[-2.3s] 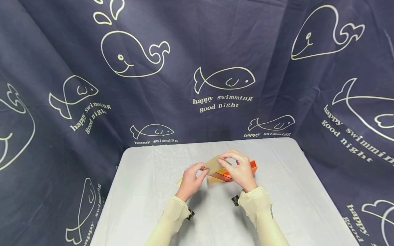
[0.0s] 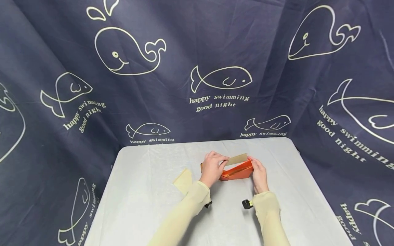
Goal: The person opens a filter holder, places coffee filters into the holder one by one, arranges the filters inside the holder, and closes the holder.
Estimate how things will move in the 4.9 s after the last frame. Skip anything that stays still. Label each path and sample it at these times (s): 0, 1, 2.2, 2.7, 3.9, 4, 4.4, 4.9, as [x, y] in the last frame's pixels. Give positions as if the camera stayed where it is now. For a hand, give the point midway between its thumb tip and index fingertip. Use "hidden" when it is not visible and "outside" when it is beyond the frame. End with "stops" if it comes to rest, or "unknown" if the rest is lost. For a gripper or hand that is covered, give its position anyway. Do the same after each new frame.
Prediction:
brown paper coffee filter: [236, 160] [239, 168] [240, 171] [235, 173] stops
left hand: [233, 161] [235, 171] [235, 173] [225, 161] [182, 182] [182, 182] stops

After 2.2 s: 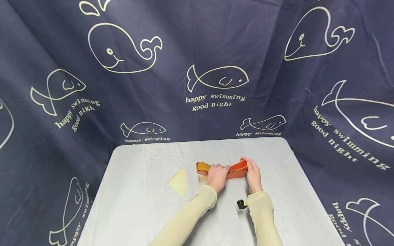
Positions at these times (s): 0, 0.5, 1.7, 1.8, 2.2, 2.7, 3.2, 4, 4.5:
brown paper coffee filter: [179, 182] [179, 182] [178, 182] [179, 182] [178, 182] [179, 180] [177, 172] [187, 164] [198, 169]
left hand: [231, 172] [221, 161] [178, 182] [178, 181] [178, 179] [176, 179] [173, 171] [181, 163] [192, 167]
right hand: [250, 159] [251, 159] [251, 159] [251, 159] [250, 159] [250, 159] [250, 159] [251, 157] [214, 155]

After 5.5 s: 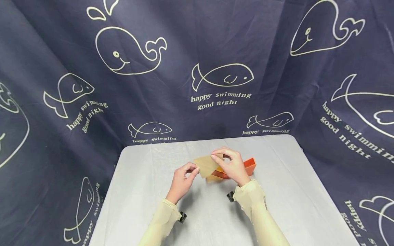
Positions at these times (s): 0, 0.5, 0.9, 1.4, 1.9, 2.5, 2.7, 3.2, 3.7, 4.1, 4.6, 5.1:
right hand: [215, 157] [210, 164] [212, 162] [211, 162] [213, 160] [212, 162] [213, 160] [212, 162] [213, 161] [214, 160] [216, 160] [228, 154]

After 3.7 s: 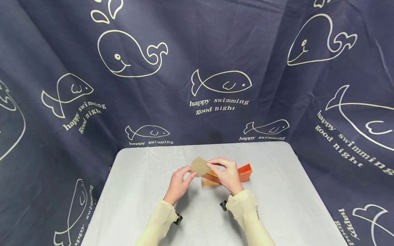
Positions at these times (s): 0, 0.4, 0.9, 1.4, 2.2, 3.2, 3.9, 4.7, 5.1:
brown paper coffee filter: [200, 166] [203, 167] [204, 168] [205, 165] [217, 163] [235, 166] [238, 168] [239, 172] [240, 174]
left hand: [200, 174] [200, 175] [200, 172] [202, 168] [214, 165] [231, 166] [236, 169] [235, 175] [235, 176]
right hand: [210, 165] [212, 164] [213, 165] [226, 158] [258, 159] [253, 163] stops

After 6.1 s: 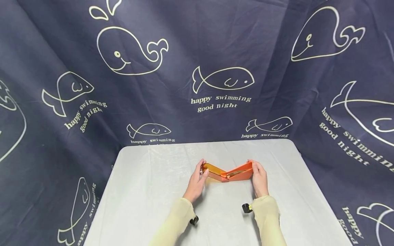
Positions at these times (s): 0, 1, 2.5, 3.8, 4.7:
orange translucent filter holder with hinged lid: [238, 174] [239, 174] [240, 173] [238, 174] [217, 173]
left hand: [209, 164] [224, 164] [237, 175] [231, 177] [212, 175]
right hand: [256, 161] [257, 162] [255, 164] [254, 165] [231, 163]

